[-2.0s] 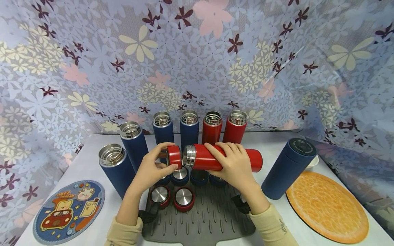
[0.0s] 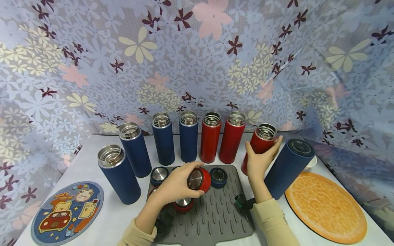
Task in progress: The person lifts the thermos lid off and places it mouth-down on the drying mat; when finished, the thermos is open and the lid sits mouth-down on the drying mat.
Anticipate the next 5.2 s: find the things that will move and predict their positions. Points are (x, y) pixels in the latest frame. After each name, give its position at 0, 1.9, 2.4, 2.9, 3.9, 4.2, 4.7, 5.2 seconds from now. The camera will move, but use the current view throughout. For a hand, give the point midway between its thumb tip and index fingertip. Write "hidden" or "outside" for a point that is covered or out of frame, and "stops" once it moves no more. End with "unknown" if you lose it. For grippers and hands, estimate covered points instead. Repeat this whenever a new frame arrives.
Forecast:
red thermos lid: (199, 180) (208, 199) stops
blue thermos body: (285, 174) (285, 174) (284, 174) (274, 172) (227, 163) (229, 164) (224, 168) (218, 170)
blue thermos lid: (299, 150) (299, 150) (300, 151) (283, 147) (194, 159) (190, 162) (185, 166) (180, 169)
left hand: (209, 177) (217, 198) (217, 199) (215, 193) (191, 162) (192, 161) (194, 157) (185, 157)

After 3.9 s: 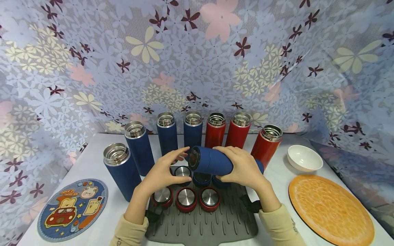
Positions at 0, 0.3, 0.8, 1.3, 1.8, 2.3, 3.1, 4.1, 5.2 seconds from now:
blue thermos body: (231, 164) (233, 164) (228, 168) (222, 170) (221, 164) (230, 161) stops
blue thermos lid: (198, 159) (194, 161) (189, 165) (185, 168) (181, 168) (189, 162) stops
left hand: (195, 162) (196, 161) (198, 157) (190, 157) (184, 157) (195, 164) (193, 158) (194, 156) (196, 163)
right hand: (220, 162) (218, 162) (212, 167) (207, 169) (205, 165) (214, 161) stops

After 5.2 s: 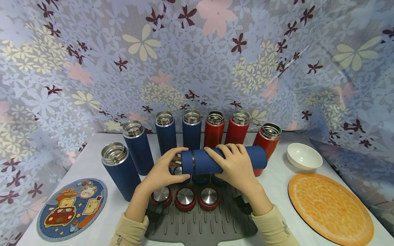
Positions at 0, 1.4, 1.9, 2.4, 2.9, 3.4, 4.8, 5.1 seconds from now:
blue thermos body: (230, 160) (230, 160) (231, 160) (231, 160) (231, 161) (230, 160) (276, 171) (279, 174)
right hand: (214, 161) (214, 162) (215, 162) (215, 162) (214, 162) (215, 162) (278, 162) (282, 163)

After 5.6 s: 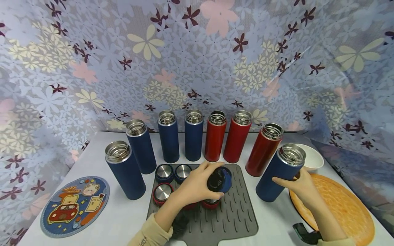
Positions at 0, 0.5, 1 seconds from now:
blue thermos lid: (220, 180) (240, 196) (239, 198)
left hand: (229, 178) (244, 195) (243, 197)

